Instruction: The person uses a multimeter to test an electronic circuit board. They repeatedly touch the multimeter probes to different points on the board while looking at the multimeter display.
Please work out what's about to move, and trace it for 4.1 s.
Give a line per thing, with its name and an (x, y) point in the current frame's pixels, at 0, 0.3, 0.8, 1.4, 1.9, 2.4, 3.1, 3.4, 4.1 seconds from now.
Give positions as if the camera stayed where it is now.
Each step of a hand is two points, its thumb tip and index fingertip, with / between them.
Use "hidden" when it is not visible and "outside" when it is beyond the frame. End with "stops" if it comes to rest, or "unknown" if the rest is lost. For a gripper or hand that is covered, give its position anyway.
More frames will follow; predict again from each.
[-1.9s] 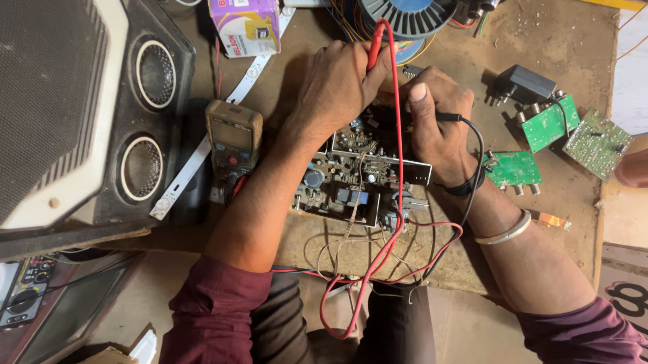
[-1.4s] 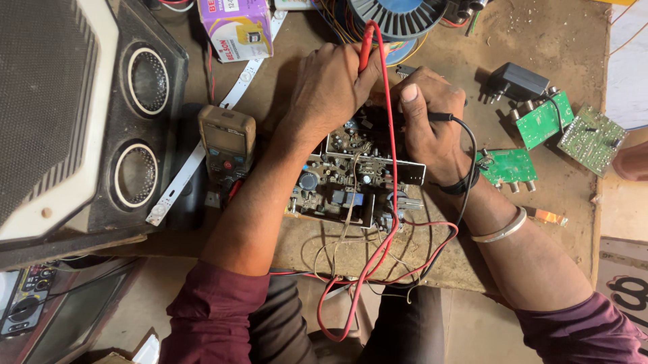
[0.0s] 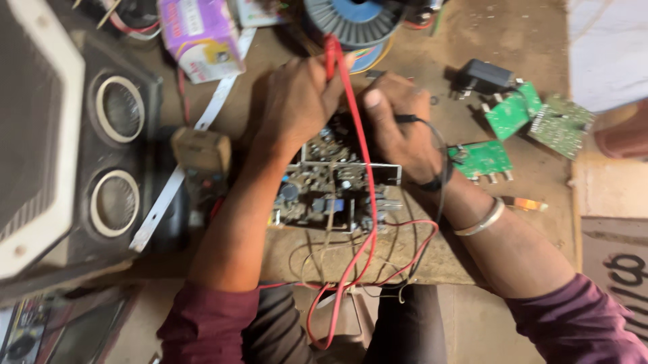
red multimeter probe: (330, 64) (324, 61) (313, 70) (321, 60) stops
black multimeter probe: (401, 118) (403, 116) (390, 119) (393, 113) (386, 114) stops
left hand: (351, 62)/(332, 79) (357, 56)/(330, 79) (345, 63)/(335, 84) (344, 52)/(330, 70) (343, 57)/(324, 83) (344, 57)/(322, 73) (342, 60)/(319, 76) (341, 59)/(321, 77) (343, 58)/(318, 85)
right hand: (369, 93)/(369, 107) (372, 96)/(372, 102) (364, 105)/(360, 106) (362, 88)/(354, 97) (354, 87)/(349, 96) (352, 90)/(340, 99) (351, 89)/(341, 101) (349, 90)/(348, 99) (350, 92)/(347, 106)

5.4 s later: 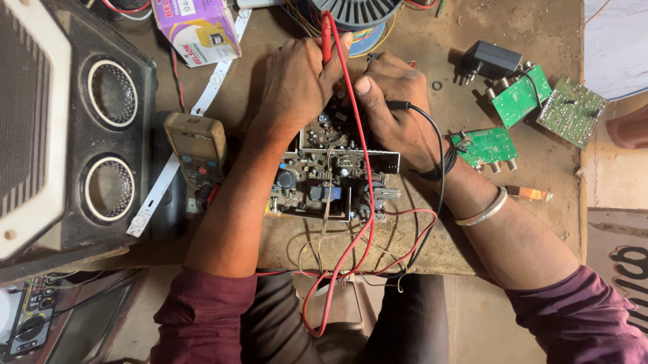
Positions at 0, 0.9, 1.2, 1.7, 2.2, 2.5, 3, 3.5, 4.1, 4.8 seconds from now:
right hand: (357, 82)/(358, 92) (360, 80)/(370, 99) (360, 80)/(358, 94) (359, 80)/(368, 102) (359, 82)/(357, 96) (359, 80)/(357, 95) (362, 81)/(354, 97) (360, 81)/(354, 96) (362, 80)/(368, 98) (360, 82)/(364, 102)

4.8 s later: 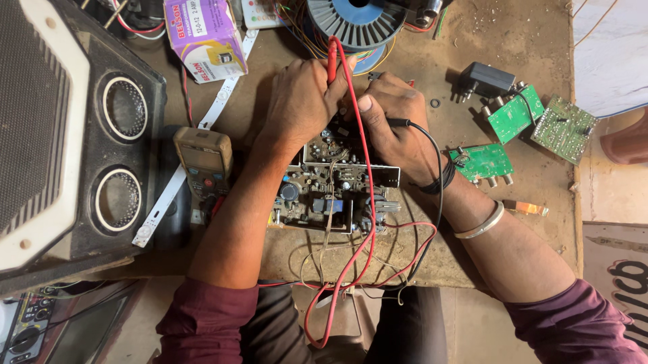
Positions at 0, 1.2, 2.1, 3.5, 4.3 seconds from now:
red multimeter probe: (331, 68) (330, 60) (315, 73) (322, 68) (332, 73)
right hand: (360, 98)/(363, 116) (366, 102)/(363, 108) (367, 120)/(361, 103) (370, 116)/(367, 113) (367, 108)/(360, 119)

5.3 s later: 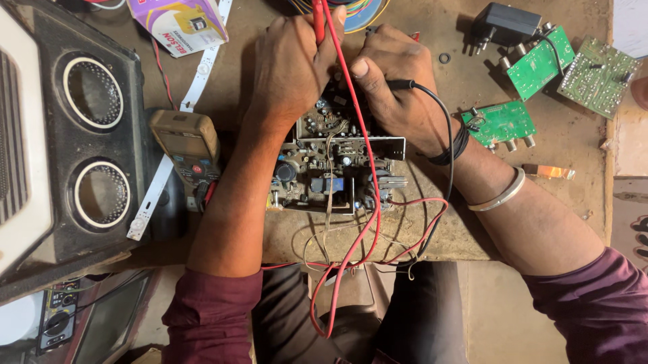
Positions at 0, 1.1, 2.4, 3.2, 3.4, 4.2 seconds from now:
red multimeter probe: (319, 26) (322, 24) (261, 195) (298, 189) (295, 195) (315, 224)
black multimeter probe: (395, 85) (395, 83) (458, 221) (388, 218) (393, 226) (460, 257)
left hand: (346, 17)/(329, 44) (346, 19)/(324, 44) (274, 172)/(284, 174) (328, 188)/(319, 181) (328, 192)/(315, 187) (297, 279)/(268, 235)
right hand: (354, 63)/(359, 78) (356, 59)/(348, 73) (405, 187)/(410, 182) (340, 225)/(363, 200) (339, 232)/(368, 207) (565, 308)/(571, 304)

